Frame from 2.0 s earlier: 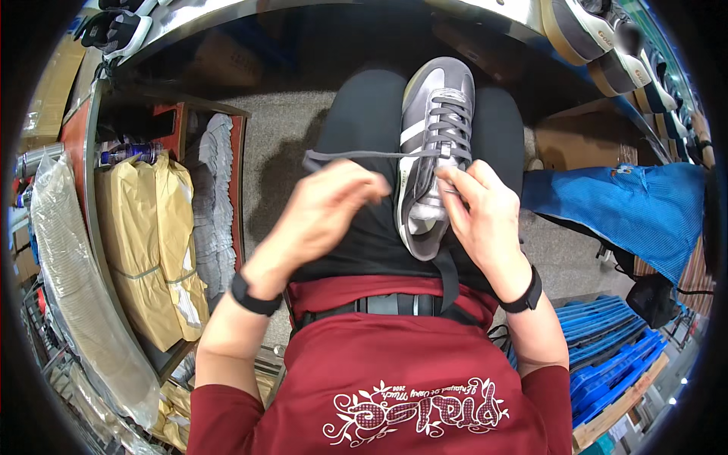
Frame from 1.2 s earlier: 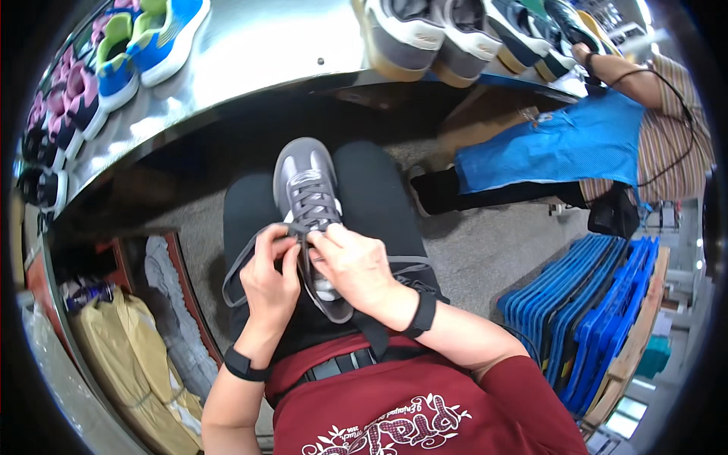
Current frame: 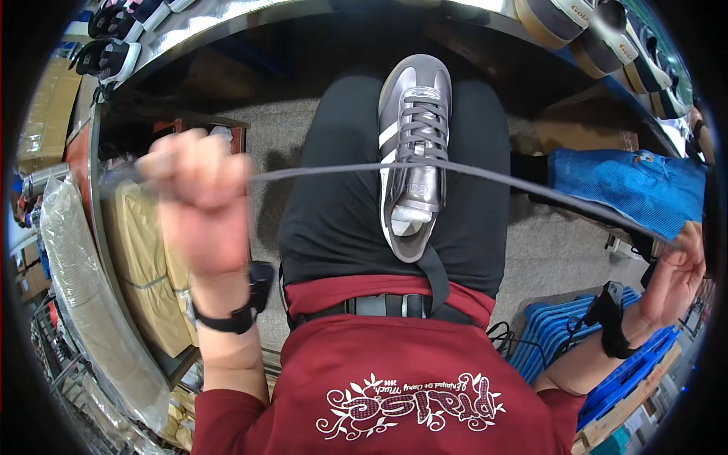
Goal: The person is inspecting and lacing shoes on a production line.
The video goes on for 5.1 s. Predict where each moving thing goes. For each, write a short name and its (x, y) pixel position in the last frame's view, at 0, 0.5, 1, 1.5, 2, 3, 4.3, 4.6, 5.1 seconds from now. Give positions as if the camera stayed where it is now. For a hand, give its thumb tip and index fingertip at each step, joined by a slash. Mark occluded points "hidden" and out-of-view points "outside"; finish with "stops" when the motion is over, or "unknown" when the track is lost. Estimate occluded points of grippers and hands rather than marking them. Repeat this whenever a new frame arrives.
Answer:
left hand: (145, 160)/(164, 173) (355, 163)/(360, 152) (419, 192)/(421, 176) (409, 213)/(412, 208) (383, 198)/(389, 193) (392, 163)/(408, 136) (373, 176)/(376, 168) (428, 206)/(433, 187) (428, 197)/(432, 193)
right hand: (700, 267)/(704, 256) (467, 189)/(467, 178) (446, 187)/(447, 176) (432, 223)/(434, 184) unknown

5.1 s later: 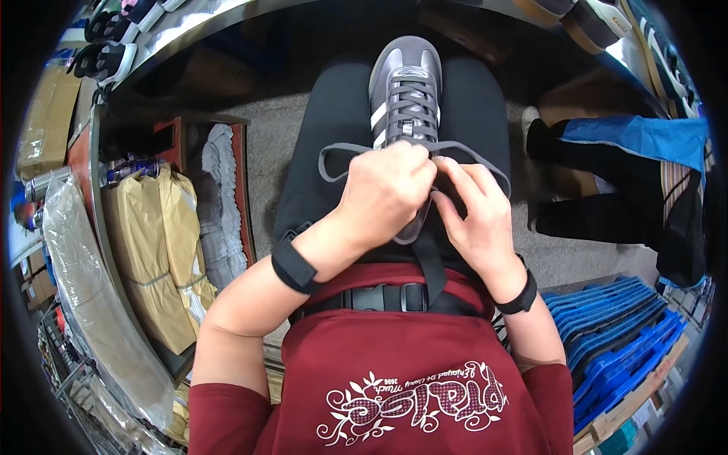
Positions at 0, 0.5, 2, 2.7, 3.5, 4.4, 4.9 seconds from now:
grey sneaker with white stripes: (406, 127) (406, 137) (417, 139) (409, 132) (405, 136) stops
left hand: (423, 178)/(427, 173) (373, 198)/(390, 183) (374, 165)/(379, 146) (430, 183)/(421, 170) (405, 212)/(408, 138) (365, 175)/(357, 173) (398, 254)/(391, 252)
right hand: (442, 197)/(438, 164) (656, 236)/(619, 262) (677, 320)/(667, 334) (445, 206)/(455, 191) (438, 240)/(429, 250) (445, 233)/(450, 231) (418, 230)/(411, 196)

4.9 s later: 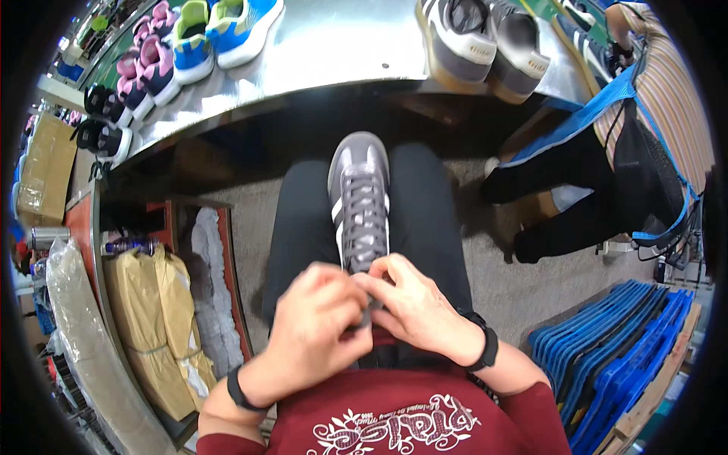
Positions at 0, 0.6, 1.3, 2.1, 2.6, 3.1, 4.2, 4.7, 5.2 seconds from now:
grey sneaker with white stripes: (361, 222) (363, 213) (371, 163) (440, 26) (446, 23) (451, 16) stops
left hand: (358, 322)/(349, 321) (371, 278)/(379, 262) (358, 232)/(371, 218) (294, 103)/(294, 83) (352, 108)/(358, 67) (352, 108)/(358, 64) (365, 98)/(371, 65) (384, 244)/(399, 215) (311, 272)/(314, 240)
right hand: (376, 301)/(364, 274) (375, 301)/(368, 291) (375, 316)/(378, 302) (466, 63)/(475, 39) (473, 71)/(480, 43) (392, 182)/(410, 163) (328, 423)/(335, 425) outside outside

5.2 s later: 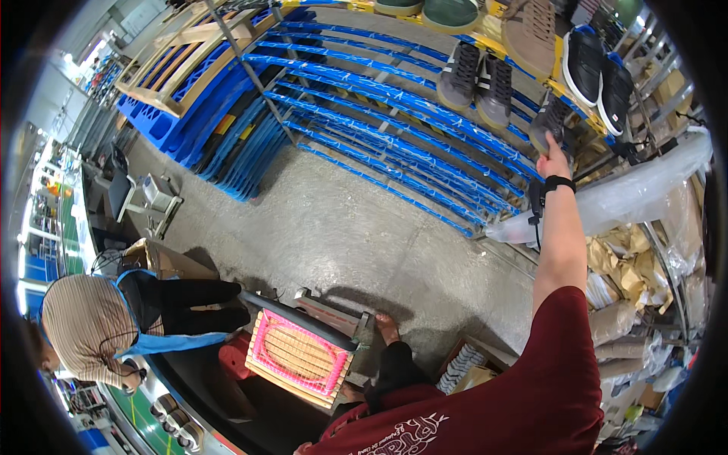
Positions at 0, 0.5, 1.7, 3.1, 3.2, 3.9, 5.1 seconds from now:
grey sneaker with white stripes: (551, 123) (542, 152) outside (226, 448) (225, 449) outside outside
grey sneaker with white stripes: (458, 75) (458, 75) (458, 75) (458, 75) (458, 75) (458, 75) (399, 135)
left hand: (306, 422)/(298, 426) (312, 429)/(309, 426) outside (221, 454)/outside (220, 454)/outside (258, 425)/(248, 421) (380, 180)/(367, 165)
right hand: (548, 131)/(545, 139) (543, 165)/(536, 159) (185, 454)/(178, 443) (329, 434)/(329, 427) (331, 434)/(331, 426) (482, 190)/(480, 184) (480, 105)/(501, 104)

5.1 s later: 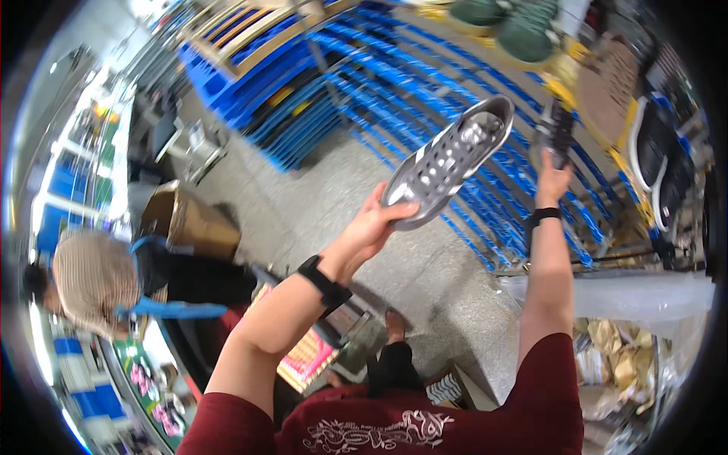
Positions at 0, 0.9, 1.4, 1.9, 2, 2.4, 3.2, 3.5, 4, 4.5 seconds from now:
grey sneaker with white stripes: (180, 405) (180, 405) (180, 405) (180, 405) (180, 405) (180, 405) (196, 415) (195, 422) stops
grey sneaker with white stripes: (448, 162) (175, 444) (178, 444) (136, 382) (135, 368) (148, 355) stops
grey sneaker with white stripes: (553, 134) (199, 344) (174, 385) (159, 357) (155, 353) (158, 353) (173, 403) (182, 406) stops
left hand: (414, 203)/(408, 181) (181, 454)/(177, 450) (169, 443)/(171, 439) (132, 385)/(136, 382) (130, 370)/(134, 366) (142, 352)/(146, 353) (205, 421)/(198, 422) (205, 423)/(203, 431) (199, 454)/(197, 451) (190, 418)/(192, 425)
right hand: (543, 149)/(565, 153) (207, 318)/(202, 288) (145, 360)/(147, 354) (136, 334)/(138, 325) (135, 331)/(138, 324) (139, 333)/(143, 326) (155, 406)/(159, 404) (166, 408)/(163, 404) (163, 404)/(160, 404) (172, 394)/(164, 393)

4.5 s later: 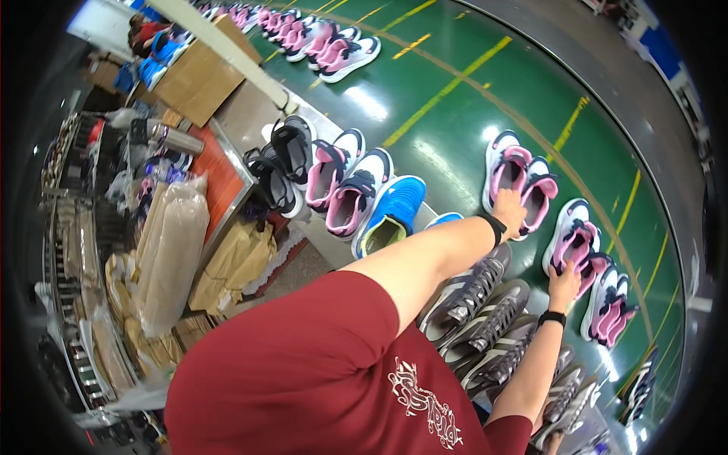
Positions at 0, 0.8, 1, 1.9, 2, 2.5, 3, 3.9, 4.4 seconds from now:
pair of pink and navy sneakers: (519, 182) (203, 153) (212, 155) (215, 172) stops
pair of pink and navy sneakers: (578, 245) (391, 152) (223, 138) (254, 137) stops
pair of pink and navy sneakers: (609, 307) (609, 307) (609, 307) (609, 307) (609, 307) (611, 311) (596, 248) (216, 120) (208, 119)
left hand: (516, 237)/(517, 216) (212, 189)/(201, 173) (219, 185)/(213, 172) (344, 222)/(355, 209) (368, 247)/(386, 233) (373, 271)/(390, 256) (402, 280)/(422, 265) (238, 236)/(234, 219) (260, 226)/(263, 220)
right hand: (551, 269)/(569, 262) (405, 188)/(412, 178) (222, 149)/(238, 149) (520, 246)/(530, 239) (565, 290)/(574, 288) (611, 322)/(624, 324) (598, 265)/(597, 274) (219, 119)/(226, 115) (210, 175)/(210, 167)

